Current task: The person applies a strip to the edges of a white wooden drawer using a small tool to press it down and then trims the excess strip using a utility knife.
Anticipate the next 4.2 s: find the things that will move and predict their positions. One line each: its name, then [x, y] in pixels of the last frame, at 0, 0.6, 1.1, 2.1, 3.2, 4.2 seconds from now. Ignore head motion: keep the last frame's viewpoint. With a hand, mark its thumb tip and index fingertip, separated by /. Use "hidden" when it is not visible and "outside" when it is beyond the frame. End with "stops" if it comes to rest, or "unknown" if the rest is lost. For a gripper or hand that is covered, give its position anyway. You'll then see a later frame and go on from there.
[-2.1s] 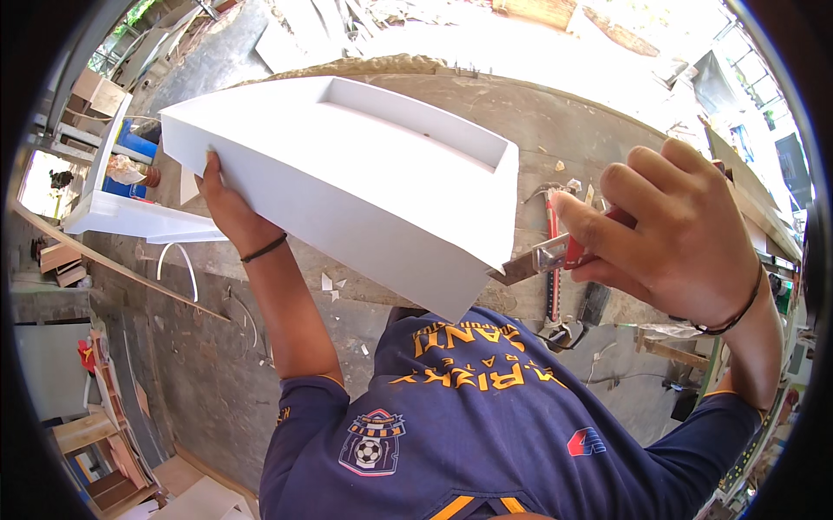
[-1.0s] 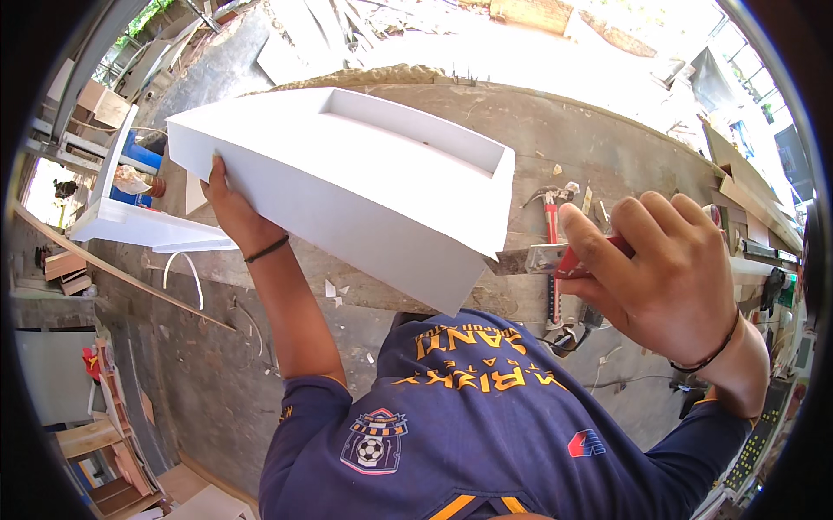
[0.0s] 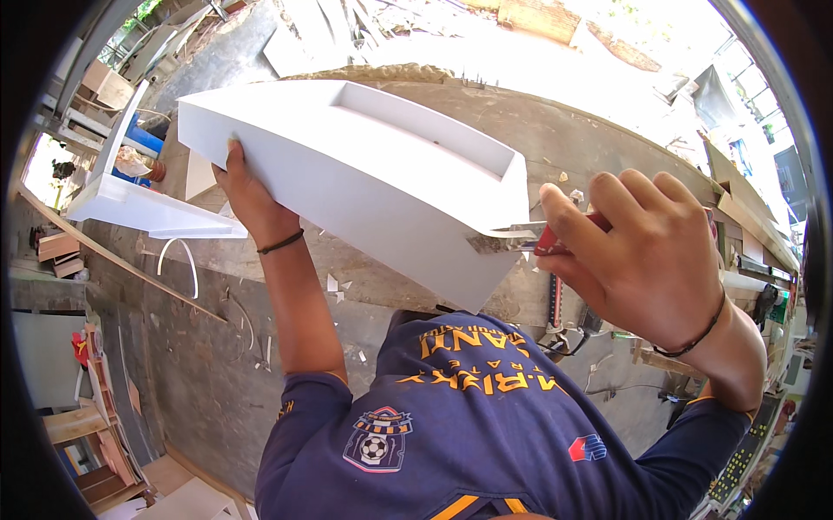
white wooden drawer: [367, 190] [360, 186] [349, 181] [296, 145] [289, 143] [364, 122]
red utility knife: [540, 239] [552, 233] [494, 207] [249, 84] [199, 74] [561, 103]
left hand: [230, 144]/[235, 136] [237, 143]/[228, 139] [242, 142]/[228, 142] [256, 148]/[250, 145] [261, 157]/[252, 153] [248, 91]/[239, 90]
right hand: [559, 262]/[557, 198] [572, 260]/[567, 194] [515, 225]/[517, 175] [250, 89]/[266, 71] [201, 101]/[219, 80] [546, 156]/[562, 141]

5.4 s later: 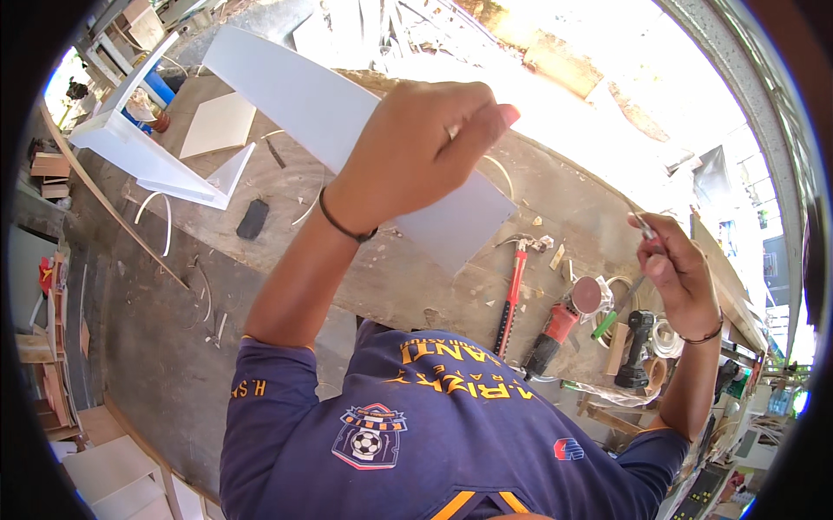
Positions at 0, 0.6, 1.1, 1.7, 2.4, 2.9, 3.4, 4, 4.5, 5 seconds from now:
white wooden drawer: [349, 136] [393, 89] [392, 89] [387, 91] [382, 92] [385, 89] [392, 93] [385, 96] [379, 99] [379, 100]
red utility knife: [647, 231] [613, 188] [612, 199] [612, 193] [604, 185] [591, 205] [622, 200] [602, 190] [593, 190] [582, 186]
left hand: [500, 120]/[476, 136] [545, 49]/[530, 60] [557, 76]/[537, 83] [549, 83]/[542, 80] [544, 82]/[542, 83] [548, 140]/[553, 115] [516, 198]/[539, 168] [517, 220]/[540, 156] [513, 221]/[550, 154] [517, 224]/[559, 146]
right hand: [645, 259]/[634, 220] [632, 214]/[617, 162] [622, 228]/[613, 175] [624, 217]/[613, 176] [615, 204]/[599, 165] [614, 218]/[588, 175] [633, 219]/[618, 177] [618, 204]/[598, 169] [612, 206]/[591, 167] [596, 207]/[577, 162]

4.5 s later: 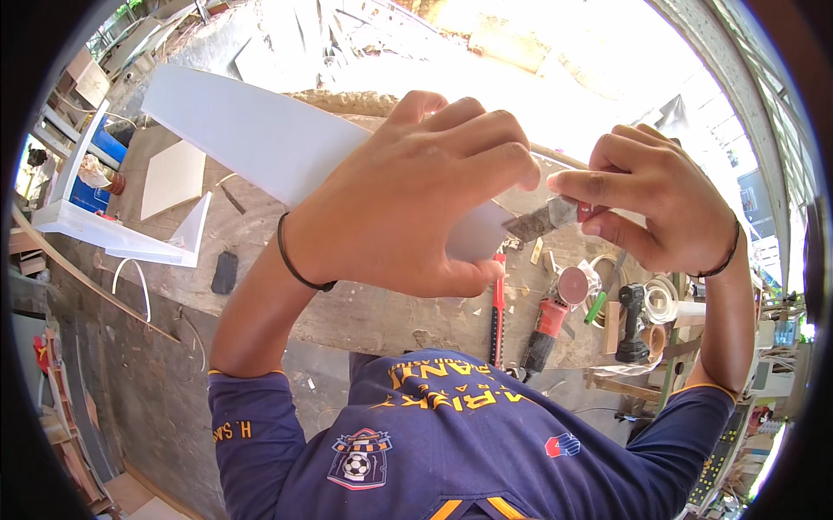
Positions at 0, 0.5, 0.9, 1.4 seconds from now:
white wooden drawer: [315, 156] [315, 158] [321, 159] [334, 168]
red utility knife: [570, 209] [558, 210] [606, 218] [612, 190]
left hand: [486, 264]/[519, 185] [491, 267]/[528, 175] [475, 275]/[494, 221] [468, 294]/[465, 246]
right hand: [592, 222]/[565, 184] [575, 228]/[550, 186] [619, 237]/[600, 190] [622, 210]/[611, 170]

